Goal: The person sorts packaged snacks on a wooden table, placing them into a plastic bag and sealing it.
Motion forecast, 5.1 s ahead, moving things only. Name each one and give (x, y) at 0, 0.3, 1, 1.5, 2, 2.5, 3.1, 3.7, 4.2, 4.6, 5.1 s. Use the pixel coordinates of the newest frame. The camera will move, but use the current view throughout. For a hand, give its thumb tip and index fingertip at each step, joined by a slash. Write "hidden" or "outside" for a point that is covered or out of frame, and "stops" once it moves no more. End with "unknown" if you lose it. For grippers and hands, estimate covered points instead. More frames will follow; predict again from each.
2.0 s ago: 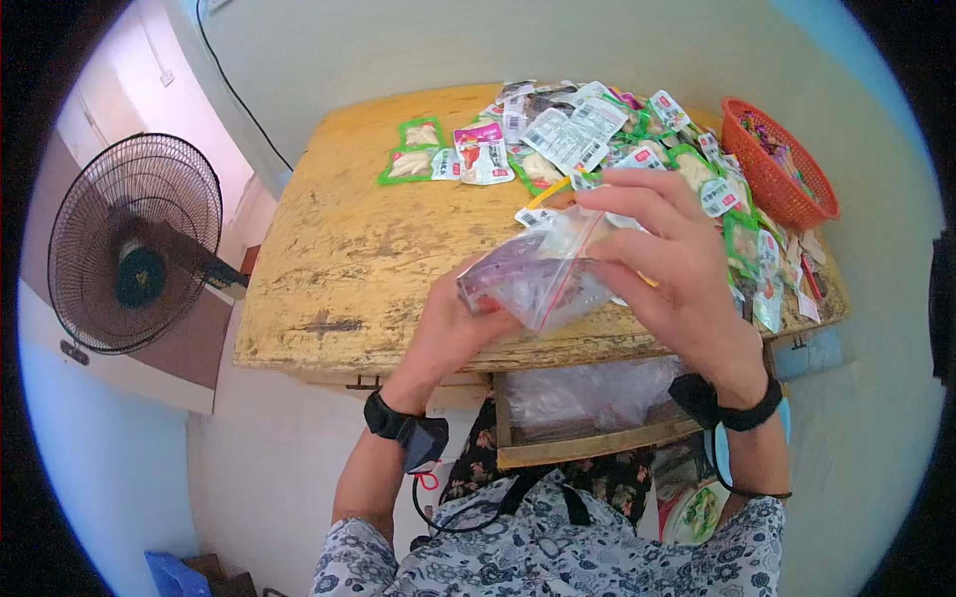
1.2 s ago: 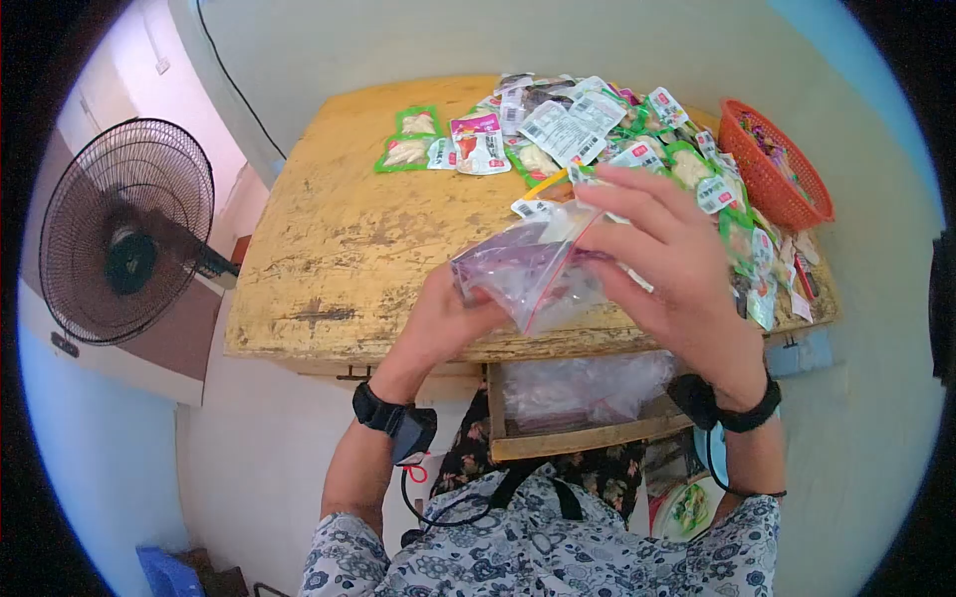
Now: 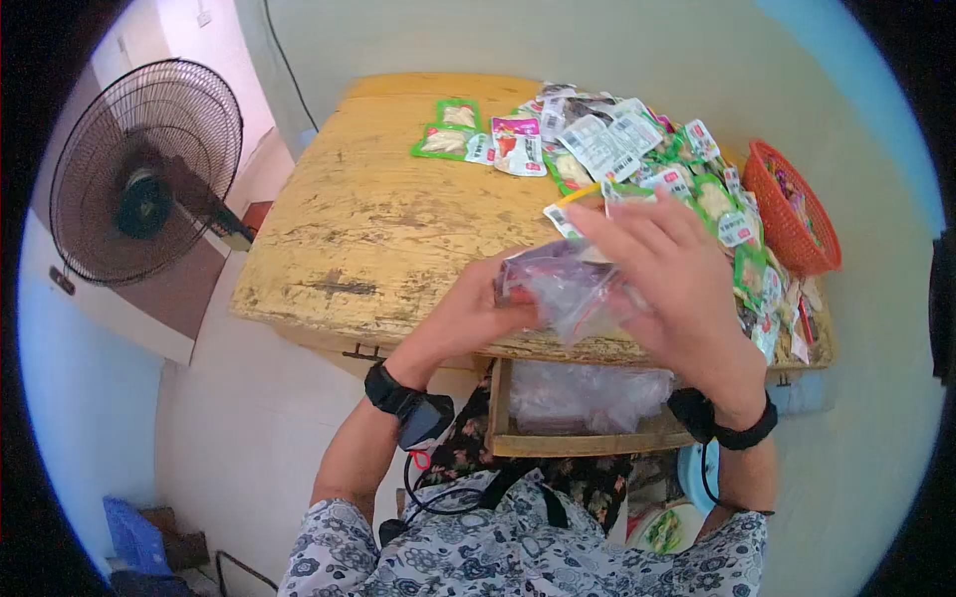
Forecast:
clear zip bag with purple snack packets: (565, 290) (581, 275) (593, 245) (640, 256) (644, 272) (602, 269) (602, 262) (590, 245) (587, 254) (596, 275) (599, 321)
purple and white snack packets: (568, 281) (590, 274) (597, 267) (624, 279) (652, 287) (602, 286) (598, 278) (596, 266) (602, 273) (611, 278) (599, 302)
left hand: (543, 314)/(556, 259) (548, 315)/(555, 256) (581, 284)/(570, 242) (616, 337)/(603, 265) (571, 312)/(559, 242) (596, 336)/(578, 282) (582, 337)/(575, 269) (578, 313)/(564, 261) (564, 285)/(568, 255) (563, 303)/(575, 248) (561, 392)/(598, 360)
right hand: (610, 293)/(584, 227) (643, 238)/(633, 215) (700, 209)/(704, 183) (599, 351)/(626, 290) (654, 316)/(662, 285) (633, 322)/(660, 262) (625, 323)/(654, 249) (619, 298)/(637, 242) (634, 293)/(633, 248) (643, 295)/(646, 247) (662, 297)/(662, 270)

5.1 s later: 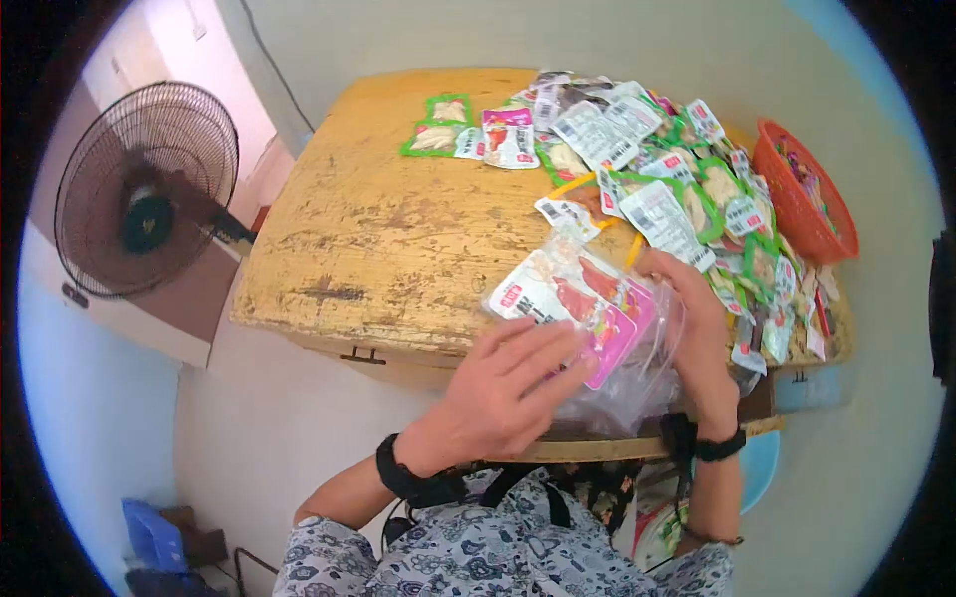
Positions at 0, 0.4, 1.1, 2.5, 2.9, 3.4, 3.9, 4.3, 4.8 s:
clear zip bag with purple snack packets: (589, 322) (588, 326) (596, 319) (596, 319) (592, 320) (596, 317) (597, 304) (595, 304) (594, 279)
purple and white snack packets: (589, 301) (582, 306) (591, 302) (596, 288) (599, 285) (606, 277) (597, 268) (598, 269) (582, 252)
left hand: (547, 398)/(585, 365) (493, 353)/(479, 252) (536, 375)/(530, 280) (539, 368)/(571, 305) (529, 369)/(574, 313) (524, 357)/(579, 324) (526, 363)/(582, 313) (528, 368)/(581, 318) (544, 375)/(577, 316)
right hand: (660, 294)/(659, 264) (680, 391)/(679, 375) (653, 366)/(655, 344) (665, 339)/(665, 320) (634, 321)/(629, 308) (644, 303)/(638, 291) (709, 323)/(703, 309) (643, 324)/(673, 277) (661, 262)/(672, 205)

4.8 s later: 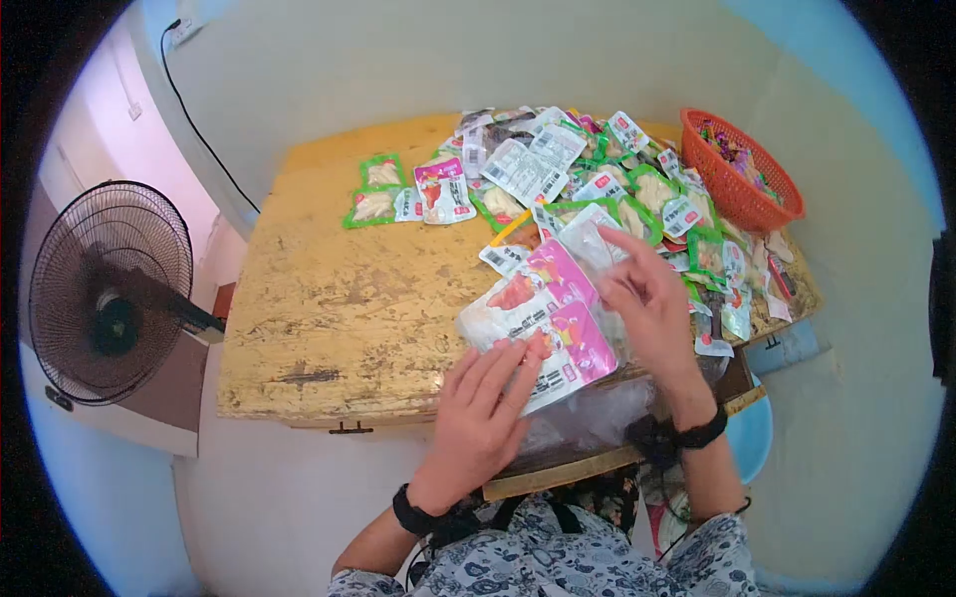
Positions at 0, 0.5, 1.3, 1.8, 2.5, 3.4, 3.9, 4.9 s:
clear zip bag with purple snack packets: (545, 321) (507, 292) (489, 269) (520, 289) (524, 288) (529, 277) (519, 274) (529, 282)
purple and white snack packets: (529, 298) (508, 304) (519, 297) (540, 309) (565, 301) (565, 297) (550, 296) (561, 310)
left hand: (519, 414)/(537, 358) (477, 337)/(396, 222) (471, 308)/(465, 274) (504, 329)/(483, 280) (473, 253)/(501, 254) (524, 307)/(506, 252) (509, 325)/(503, 284) (479, 319)/(465, 265)
right hand: (605, 290)/(605, 234) (536, 215)/(459, 143) (572, 323)/(592, 218) (536, 342)/(573, 261) (558, 319)/(563, 265) (573, 316)/(569, 271) (563, 316)/(567, 260) (624, 247)/(643, 185)

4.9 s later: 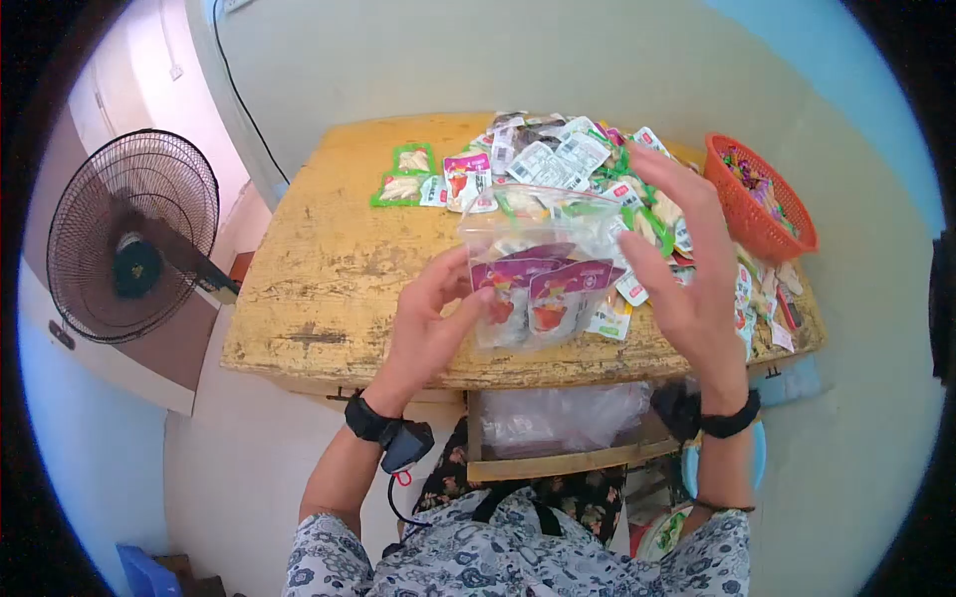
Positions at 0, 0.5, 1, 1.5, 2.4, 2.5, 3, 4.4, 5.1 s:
clear zip bag with purple snack packets: (538, 269) (531, 277) (533, 286) (540, 287) (558, 285) (560, 287) (555, 294) (558, 309) (549, 298)
purple and white snack packets: (565, 298) (557, 302) (544, 296) (559, 289) (603, 228) (615, 228) (643, 227) (587, 278) (556, 298)
left hand: (486, 297)/(480, 245) (489, 301)/(482, 253) (488, 312)/(481, 261) (488, 304)/(488, 276) (489, 310)/(488, 277) (488, 310)/(487, 275) (487, 310)/(487, 280) (494, 322)/(497, 279) (506, 289)/(526, 263)
right hand: (624, 234)/(644, 178) (598, 271)/(583, 253) (588, 304)/(592, 286) (618, 291)/(621, 281) (677, 214)/(675, 195) (689, 219)/(688, 199) (708, 215)/(707, 197) (651, 291)/(635, 262) (581, 287)/(576, 276)

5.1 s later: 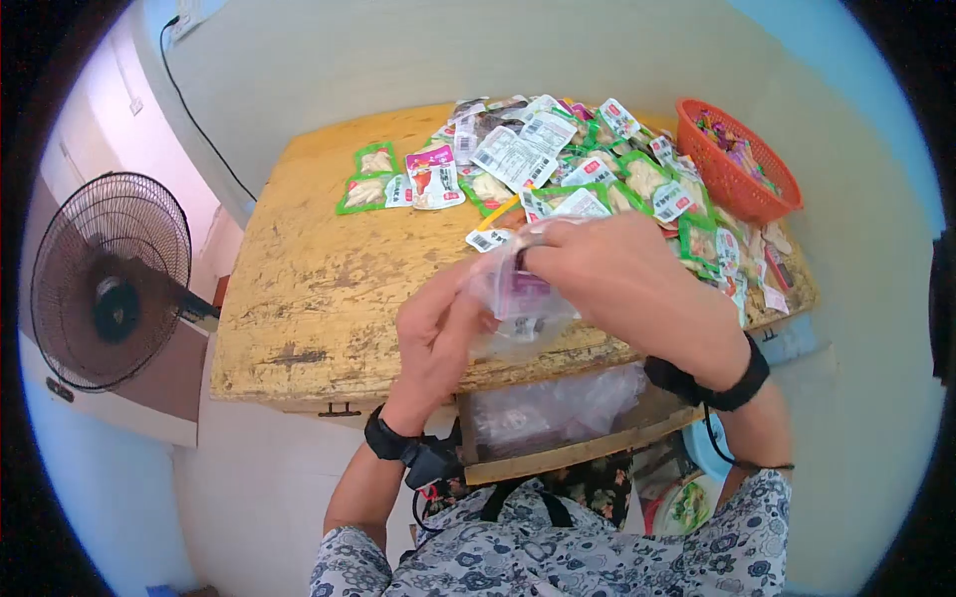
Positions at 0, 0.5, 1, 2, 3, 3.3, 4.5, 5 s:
clear zip bag with purple snack packets: (523, 293) (489, 268) (484, 289) (487, 273) (499, 288) (498, 291) (506, 302) (501, 317)
purple and white snack packets: (529, 293) (506, 283) (497, 298) (505, 293) (509, 297) (503, 302) (509, 313) (504, 319)
left hand: (476, 288)/(494, 259) (405, 266)/(427, 248) (495, 328)/(419, 241) (487, 337)/(472, 309) (498, 352)/(472, 294) (499, 359)/(477, 299) (497, 364)/(477, 292) (497, 371)/(475, 299)
right hand: (554, 278)/(548, 266) (557, 310)/(589, 195) (542, 300)/(537, 267) (536, 310)/(533, 270) (538, 335)/(547, 307) (536, 337)/(535, 312) (529, 353)/(541, 304) (522, 365)/(526, 303)

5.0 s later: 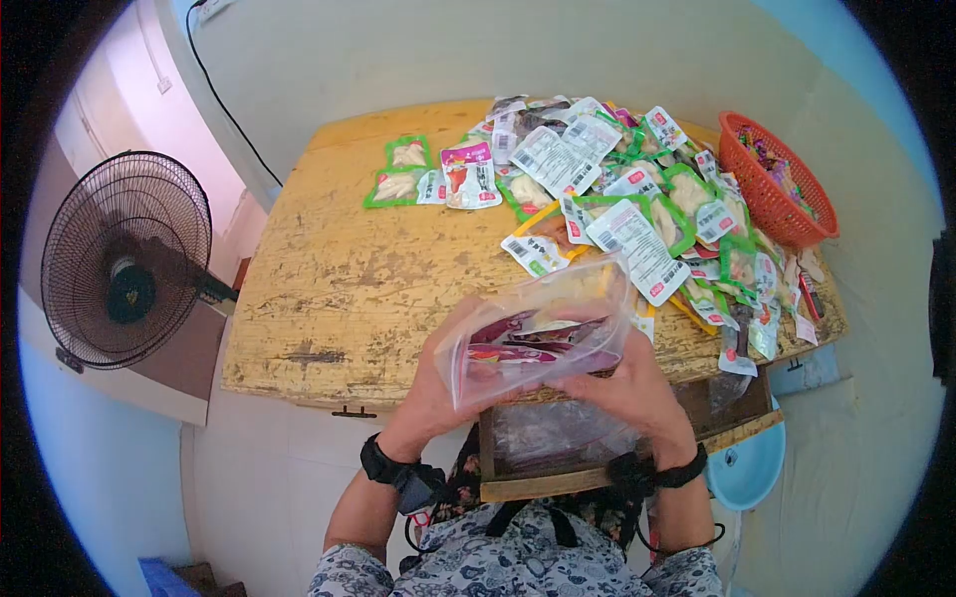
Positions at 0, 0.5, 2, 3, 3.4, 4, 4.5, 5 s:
clear zip bag with purple snack packets: (535, 334) (554, 336) (560, 268) (549, 280) (546, 279) (546, 278) (548, 277) (549, 268)
purple and white snack packets: (538, 337) (551, 339) (580, 301) (566, 309) (561, 307) (556, 304) (557, 307) (568, 305)
left hand: (527, 392)/(508, 312) (539, 385)/(530, 314) (460, 178)/(471, 148) (475, 230)/(461, 188) (463, 241)/(441, 212) (440, 205)/(449, 161) (420, 198)/(416, 112) (418, 184)/(409, 119)
right hand: (554, 388)/(562, 321) (576, 374)/(579, 309) (659, 191)/(658, 144) (664, 208)/(668, 205) (672, 192)/(678, 194) (656, 236)/(648, 202) (672, 210)/(683, 205) (674, 168)/(674, 147)

